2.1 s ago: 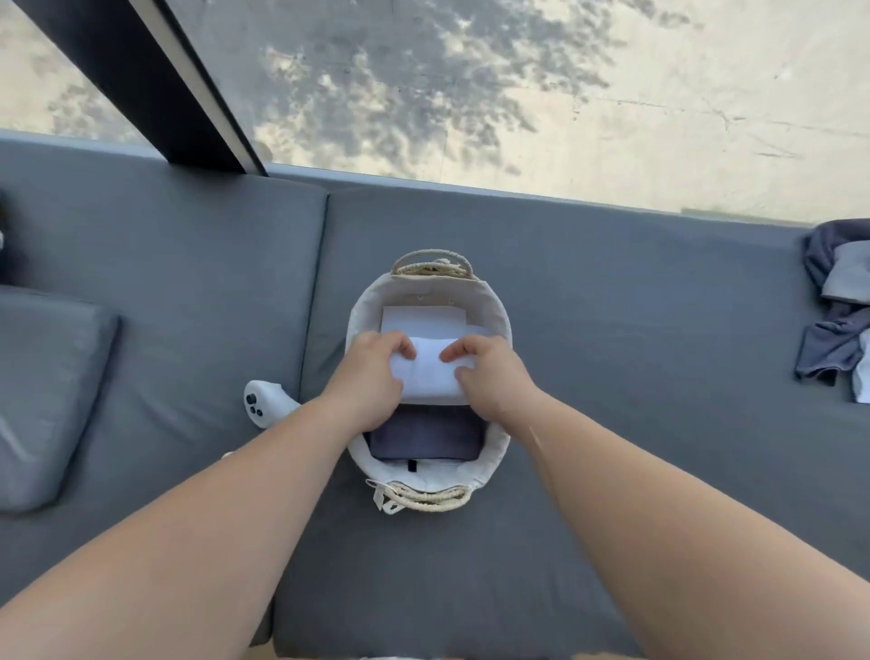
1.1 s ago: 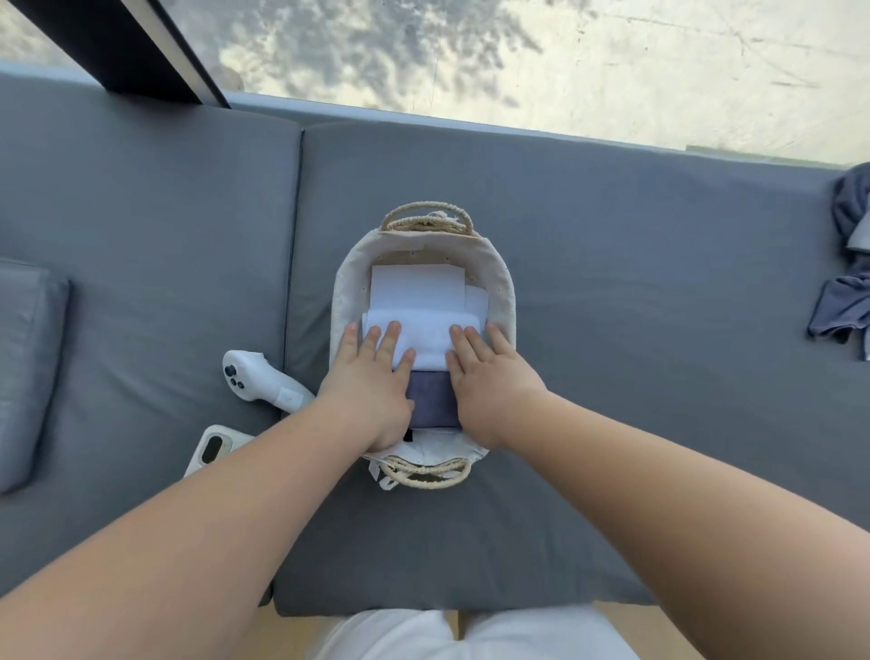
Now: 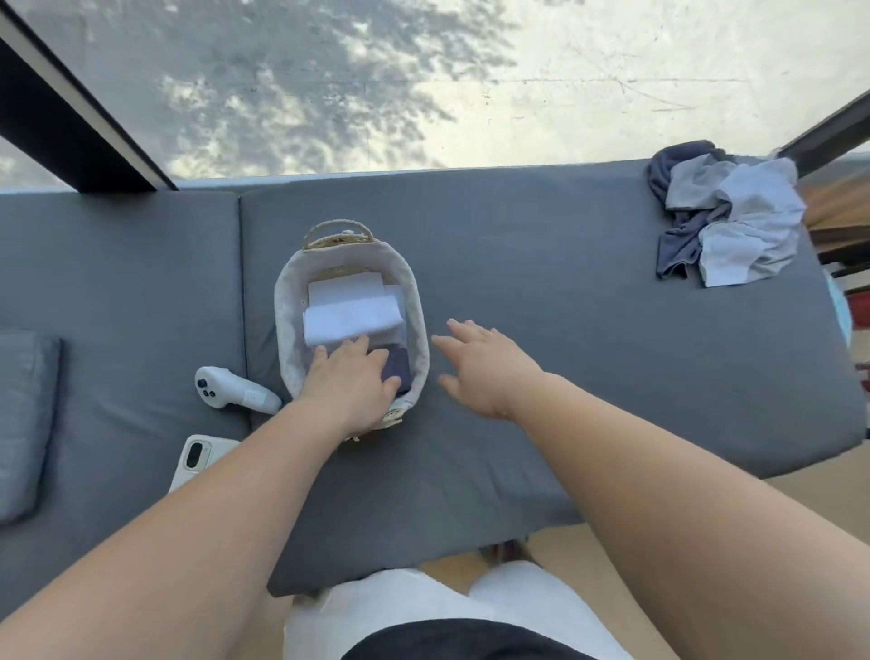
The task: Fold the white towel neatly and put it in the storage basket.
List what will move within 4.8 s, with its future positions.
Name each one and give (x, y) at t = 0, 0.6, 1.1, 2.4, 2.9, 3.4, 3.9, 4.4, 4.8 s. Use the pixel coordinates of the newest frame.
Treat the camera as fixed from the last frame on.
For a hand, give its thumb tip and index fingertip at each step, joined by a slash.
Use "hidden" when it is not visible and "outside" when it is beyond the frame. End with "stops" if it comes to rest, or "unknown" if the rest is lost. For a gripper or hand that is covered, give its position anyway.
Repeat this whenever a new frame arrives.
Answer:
white towel: (754, 218) (754, 218) (754, 218) (754, 218) (867, 212) outside outside outside outside
left hand: (395, 374)/(383, 360) (792, 465)/(750, 413) outside/(852, 371) (771, 271)/(738, 263) outside outside outside outside outside
right hand: (442, 372)/(436, 334) (854, 468)/(840, 414) outside (801, 302)/(775, 288) outside/(857, 286) outside outside outside outside

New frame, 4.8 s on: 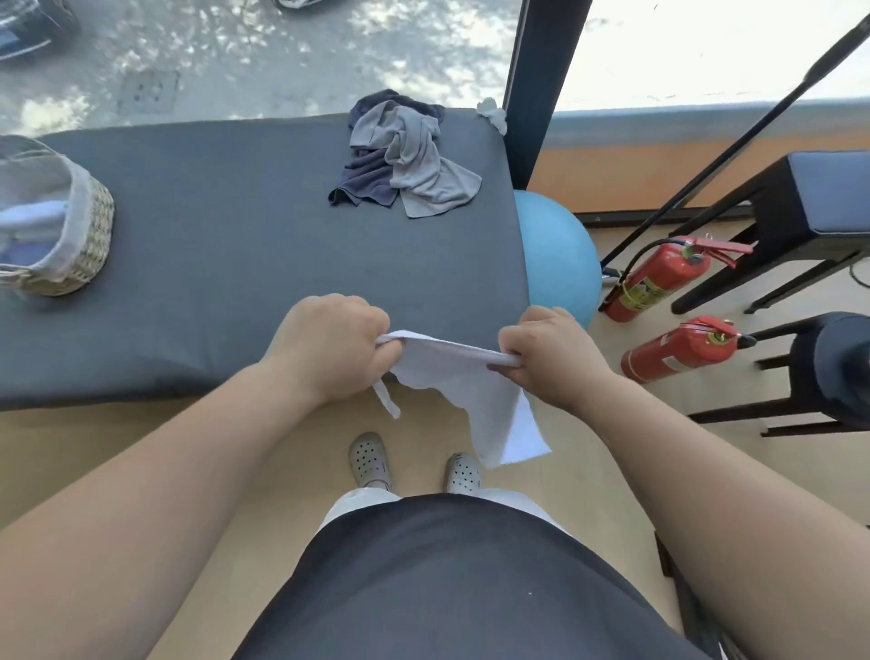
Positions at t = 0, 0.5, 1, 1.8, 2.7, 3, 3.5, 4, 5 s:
white towel: (462, 381) (416, 349) (388, 355) (376, 320) (354, 305) (356, 302) (366, 294) (374, 293) (401, 307)
left hand: (396, 332)/(353, 347) (336, 289)/(308, 303) (269, 310)/(251, 320) (278, 236)/(262, 246) (432, 269)/(418, 245) (430, 263)/(416, 238) (442, 264)/(421, 235) (474, 297)/(455, 260) (336, 279)/(307, 252)
right hand: (495, 369)/(522, 362) (522, 390)/(537, 381) (476, 314)/(481, 321) (424, 234)/(427, 241) (486, 266)/(489, 266) (498, 226)/(494, 222) (497, 283)/(508, 274) (509, 309)/(512, 300) (377, 279)/(385, 252)

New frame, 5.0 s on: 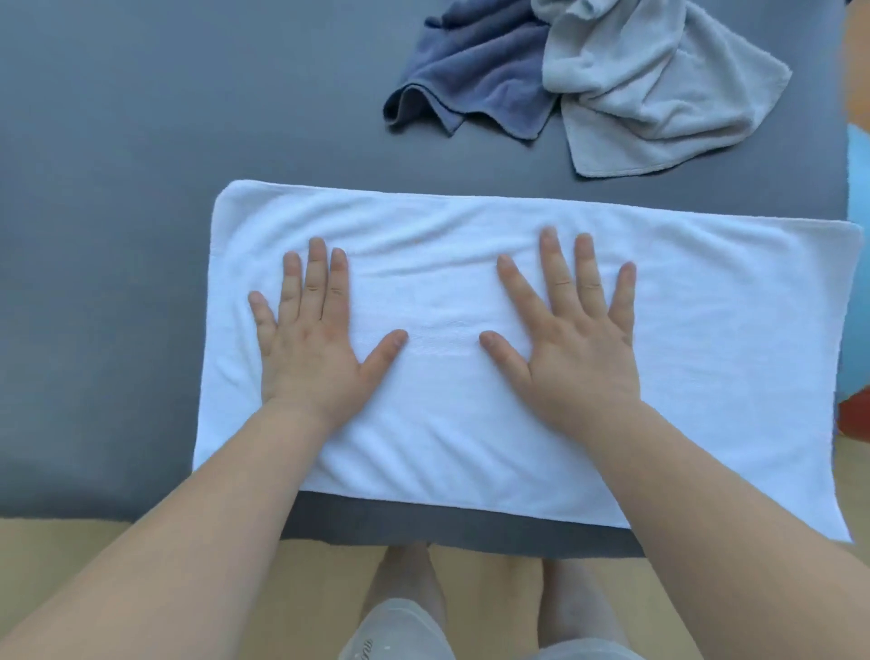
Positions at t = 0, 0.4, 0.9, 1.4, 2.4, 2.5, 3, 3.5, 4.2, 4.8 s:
white towel: (517, 357) (501, 350) (454, 340) (435, 344) (574, 366) (598, 362) (675, 367) (659, 367) (667, 371) (667, 367)
left hand: (398, 327)/(333, 251) (293, 292)/(247, 223) (250, 421)/(207, 391) (229, 440)/(198, 454) (599, 503)/(600, 518) (649, 518)/(654, 532) (715, 527)/(705, 523) (742, 529)/(750, 525) (829, 541)/(795, 536) (667, 314)/(622, 220)
right hand: (491, 331)/(510, 260) (489, 321)/(515, 256) (200, 302)/(202, 249) (202, 277)/(229, 216) (595, 233)/(589, 181) (673, 244)/(660, 194) (759, 264)/(745, 204) (813, 320)/(803, 272) (823, 325)/(829, 277) (694, 328)/(745, 248)

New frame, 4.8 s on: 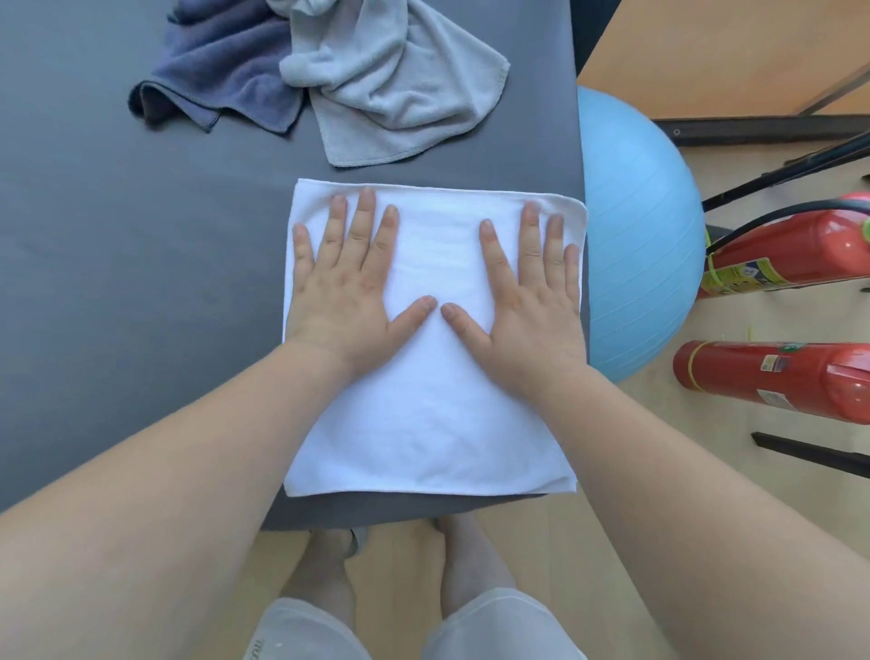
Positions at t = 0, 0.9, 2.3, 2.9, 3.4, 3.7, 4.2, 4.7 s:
white towel: (434, 340) (425, 337) (392, 333) (389, 356) (387, 362) (382, 366) (392, 363) (396, 359)
left hand: (425, 291)/(381, 207) (365, 279)/(323, 203) (232, 328)/(251, 318) (233, 407)/(249, 401) (234, 417)/(253, 416) (274, 415)/(242, 423) (350, 373)/(301, 291) (367, 389)/(304, 282)
right hand: (450, 303)/(492, 226) (465, 279)/(496, 209) (527, 333)/(513, 328) (523, 425)/(509, 421) (526, 438)/(507, 432) (458, 430)/(494, 431) (369, 362)/(382, 294) (422, 370)/(480, 282)

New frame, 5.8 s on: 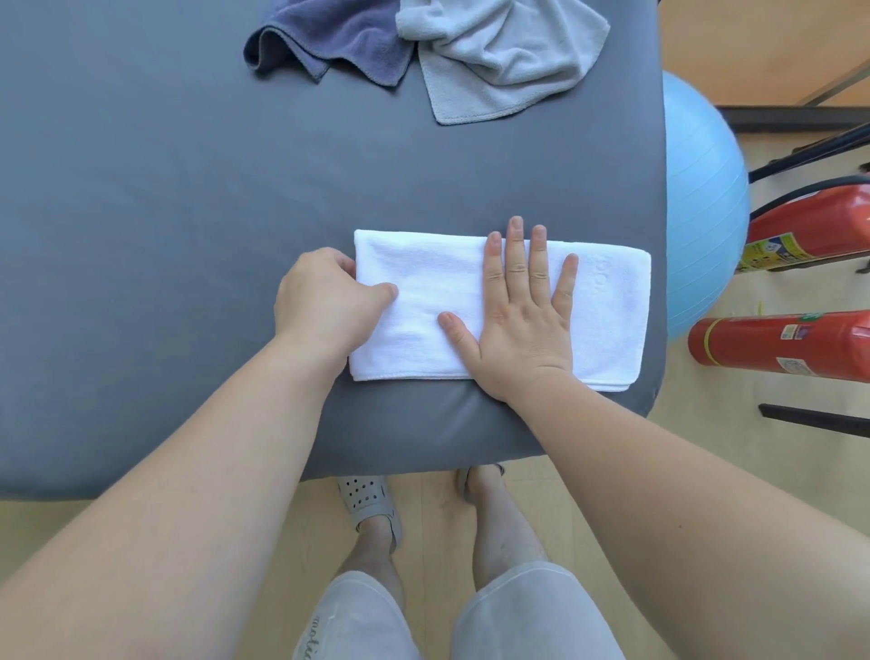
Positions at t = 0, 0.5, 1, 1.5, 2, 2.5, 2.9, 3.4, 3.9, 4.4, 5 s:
white towel: (498, 310) (492, 310) (394, 286) (446, 289) (450, 297) (454, 294) (451, 294) (448, 302) (434, 357) (430, 302) (429, 300)
left hand: (389, 287)/(366, 285) (372, 289)/(366, 266) (312, 248)/(281, 181) (523, 292)/(511, 238) (486, 322)/(457, 232) (528, 344)/(451, 220) (514, 362)/(461, 237) (454, 335)/(397, 250) (417, 356)/(386, 272) (388, 281)/(374, 261) (426, 369)/(395, 281)
right hand: (447, 307)/(502, 235) (442, 303)/(498, 231) (423, 263)/(461, 220) (528, 285)/(518, 272) (497, 302)/(506, 299) (498, 287)/(517, 308) (538, 267)/(553, 296) (475, 317)/(488, 248) (470, 355)/(480, 288) (469, 270)/(473, 248) (464, 360)/(471, 282)

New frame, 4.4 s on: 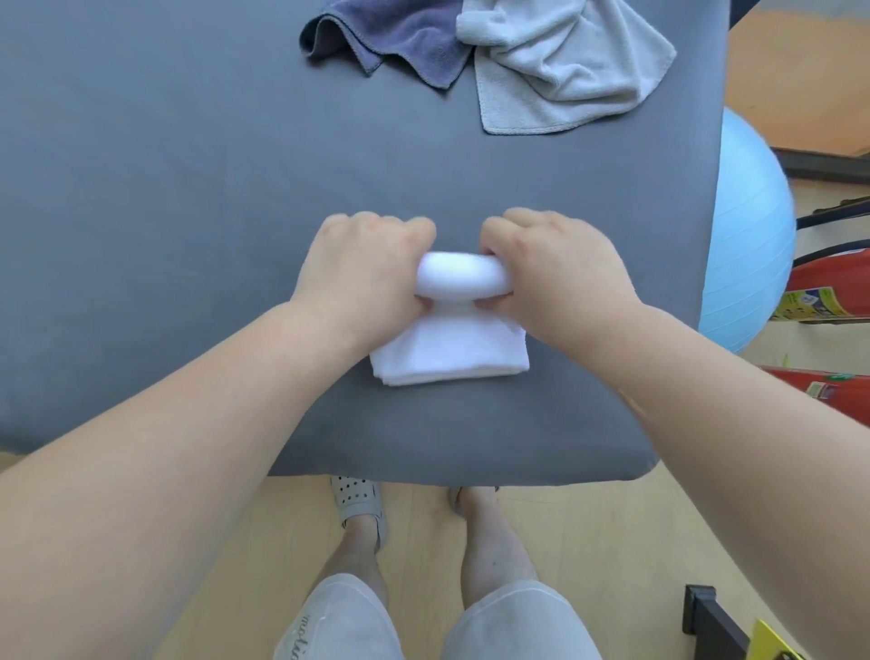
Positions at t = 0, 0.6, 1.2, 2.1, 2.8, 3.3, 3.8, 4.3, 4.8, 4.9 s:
white towel: (453, 313) (451, 310) (446, 306) (454, 303) (479, 357) hidden hidden hidden hidden hidden
left hand: (412, 285)/(402, 264) (439, 380)/(420, 286) (440, 366)/(425, 291) (433, 308)/(426, 248) (442, 360)/(440, 298) unknown
right hand: (496, 285)/(504, 263) (478, 377)/(497, 298) (419, 338)/(465, 254) (465, 311)/(465, 255) (527, 346)/(505, 250) unknown

